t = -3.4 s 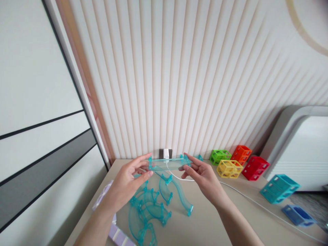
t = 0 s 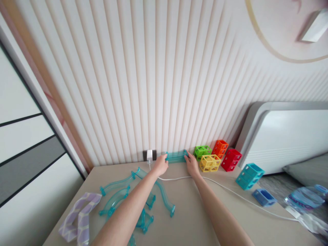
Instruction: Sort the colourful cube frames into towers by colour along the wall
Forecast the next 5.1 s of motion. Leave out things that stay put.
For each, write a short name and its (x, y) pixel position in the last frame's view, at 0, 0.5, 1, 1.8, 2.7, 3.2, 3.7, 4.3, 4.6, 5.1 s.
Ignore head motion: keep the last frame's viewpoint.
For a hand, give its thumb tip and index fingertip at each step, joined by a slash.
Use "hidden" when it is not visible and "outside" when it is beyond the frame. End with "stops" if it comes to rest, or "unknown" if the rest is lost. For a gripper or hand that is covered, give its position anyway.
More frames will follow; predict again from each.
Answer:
straight teal transparent track piece: (143, 173) (143, 173) (143, 173) (143, 173) (143, 173) (141, 170) (148, 166) (157, 168) (159, 176) (173, 161)
S-shaped teal transparent track piece: (118, 184) (118, 184) (118, 184) (118, 184) (125, 179) (124, 173) (124, 172) (128, 180) (122, 183) (122, 183)
left hand: (172, 160)/(170, 158) (170, 162)/(167, 159) (169, 162)/(166, 159) (162, 157)/(162, 155) (120, 182)/(127, 178) (118, 173)/(123, 172) (115, 174)/(122, 171) (122, 179)/(128, 176) (144, 184)/(147, 169) (164, 168)/(163, 159)
right hand: (185, 154)/(185, 151) (184, 157)/(185, 154) (183, 158)/(184, 155) (189, 159)/(187, 153) (151, 180)/(150, 183) (155, 174)/(154, 177) (158, 170)/(157, 173) (166, 157)/(165, 164) (170, 162)/(169, 170) (185, 154)/(181, 160)

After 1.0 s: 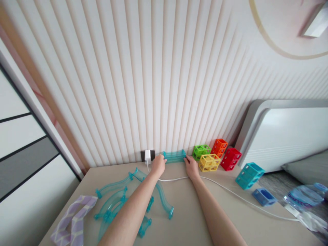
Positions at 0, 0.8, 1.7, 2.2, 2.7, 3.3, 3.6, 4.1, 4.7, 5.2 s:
straight teal transparent track piece: (141, 174) (141, 174) (141, 174) (139, 171) (145, 166) (155, 168) (158, 177) (172, 161) (175, 152) (174, 153)
S-shaped teal transparent track piece: (114, 186) (114, 186) (123, 181) (121, 174) (120, 173) (125, 181) (119, 184) stops
left hand: (167, 162)/(164, 159) (160, 157)/(160, 155) (117, 184)/(124, 179) (115, 175)/(121, 174) (112, 176)/(119, 172) (119, 180)/(125, 177) (141, 185)/(145, 170) (162, 168)/(161, 159) (168, 155)/(165, 151) (165, 157)/(164, 155)
right hand: (182, 158)/(183, 155) (188, 159)/(186, 153) (149, 181)/(148, 184) (153, 175)/(152, 178) (156, 171)/(155, 174) (164, 158)/(164, 164) (169, 162)/(167, 171) (184, 154)/(179, 159) (185, 152)/(183, 149) (185, 153)/(182, 150)

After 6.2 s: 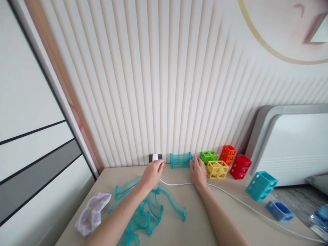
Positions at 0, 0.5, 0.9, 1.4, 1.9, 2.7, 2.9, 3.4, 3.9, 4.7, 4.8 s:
S-shaped teal transparent track piece: (173, 202) (171, 201) (174, 197) (172, 201) (173, 200) (179, 194) (178, 193) (180, 183) (157, 157) (151, 169) (154, 174)
S-shaped teal transparent track piece: (128, 185) (128, 185) (128, 185) (128, 185) (128, 185) (133, 181) (135, 180) (127, 165) (138, 169) (140, 176) (142, 179)
left hand: (162, 164)/(165, 163) (136, 236)/(141, 210) (136, 241)/(147, 213) (140, 239)/(147, 208) (153, 231)/(156, 210) (135, 185)/(136, 176) (135, 187)/(137, 179) (131, 165)/(132, 162) (131, 159)/(137, 158) (136, 164)/(141, 161) (139, 166)/(144, 161)
right hand: (191, 161)/(192, 155) (174, 211)/(172, 198) (179, 205)/(177, 196) (177, 212)/(174, 203) (178, 209)/(176, 199) (183, 202)/(182, 193) (182, 202)/(182, 193) (181, 196)/(186, 183) (152, 171)/(160, 156) (153, 180)/(153, 168) (155, 177)/(156, 165)

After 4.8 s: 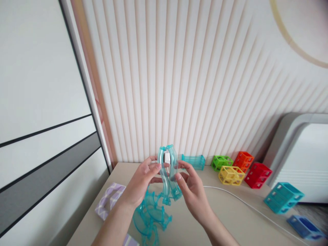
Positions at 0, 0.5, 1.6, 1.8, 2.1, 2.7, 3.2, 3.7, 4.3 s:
S-shaped teal transparent track piece: (174, 171) (176, 175) (179, 186) (179, 186) (178, 189) (165, 155) (170, 160) (173, 159) (174, 158)
S-shaped teal transparent track piece: (164, 175) (163, 182) (159, 180) (159, 180) (164, 183) (160, 162) (168, 166) (172, 166) (174, 164)
left hand: (162, 162)/(164, 158) (161, 163)/(167, 162) (159, 161)/(164, 163) (160, 161)/(164, 163) (163, 164)/(167, 164) (154, 158)/(151, 153) (156, 164)/(147, 145) (154, 169)/(153, 154) (155, 170)/(154, 153)
right hand: (177, 173)/(175, 162) (172, 182)/(170, 167) (182, 184)/(174, 186) (181, 185)/(173, 186) (179, 187)/(171, 188) (183, 173)/(179, 157) (182, 174)/(182, 155) (196, 166)/(193, 154) (200, 167)/(201, 149)

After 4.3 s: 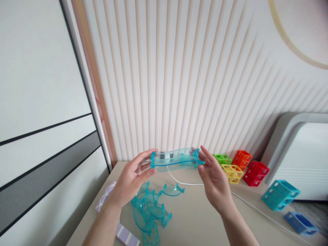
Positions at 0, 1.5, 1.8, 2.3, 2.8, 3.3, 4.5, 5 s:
S-shaped teal transparent track piece: (175, 156) (180, 203) (176, 202) (194, 173) stops
S-shaped teal transparent track piece: (175, 162) (179, 213) (175, 210) (194, 177) (196, 178) stops
curved teal transparent track piece: hidden (135, 193) (135, 193) (135, 193) (135, 193) (139, 191) (144, 192) (143, 185)
curved teal transparent track piece: (173, 191) (173, 191) (173, 191) (173, 191) (173, 191) (172, 196) (154, 209) (155, 213)
left hand: (156, 168)/(155, 151) (173, 206)/(173, 203) (169, 204)/(171, 199) (157, 208)/(163, 209) (152, 203)/(157, 203) (141, 191)/(143, 190) (147, 194)/(149, 196) (140, 187)/(144, 190)
right hand: (200, 164)/(201, 148) (188, 202)/(180, 192) (189, 195)/(183, 192) (202, 175)/(196, 174) (199, 180)/(191, 173) (180, 199)/(177, 198) (160, 202)/(156, 197) (158, 215)/(155, 206)

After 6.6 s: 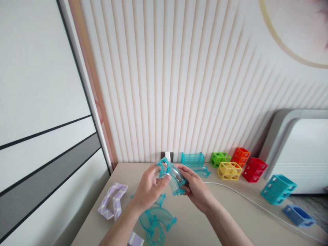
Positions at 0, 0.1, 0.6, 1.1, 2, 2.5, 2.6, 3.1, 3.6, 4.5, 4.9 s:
curved teal transparent track piece: (172, 179) (172, 179) (168, 175) (171, 172) (173, 170) (175, 165) (175, 165) (174, 165) (180, 174) (207, 192) (206, 191)
curved teal transparent track piece: (175, 174) (176, 175) (172, 172) (175, 171) (175, 164) (176, 161) (176, 161) (175, 160) (181, 169) (208, 190) (207, 189)
left hand: (170, 174)/(172, 168) (170, 175)/(172, 170) (167, 171)/(164, 177) (171, 174)/(168, 168) (164, 175)/(160, 163) (165, 177)/(159, 166) (165, 177)/(159, 165) (163, 175)/(161, 163) (170, 182)/(167, 170) (197, 197)/(194, 186) (197, 196)/(193, 182)
right hand: (177, 168)/(174, 169) (178, 167)/(174, 170) (169, 178)/(169, 170) (171, 175)/(170, 167) (179, 175)/(181, 156) (182, 173)/(194, 151) (182, 172)/(194, 151) (181, 173)/(196, 150) (190, 179)/(197, 160) (213, 197)/(213, 186) (211, 197)/(212, 183)

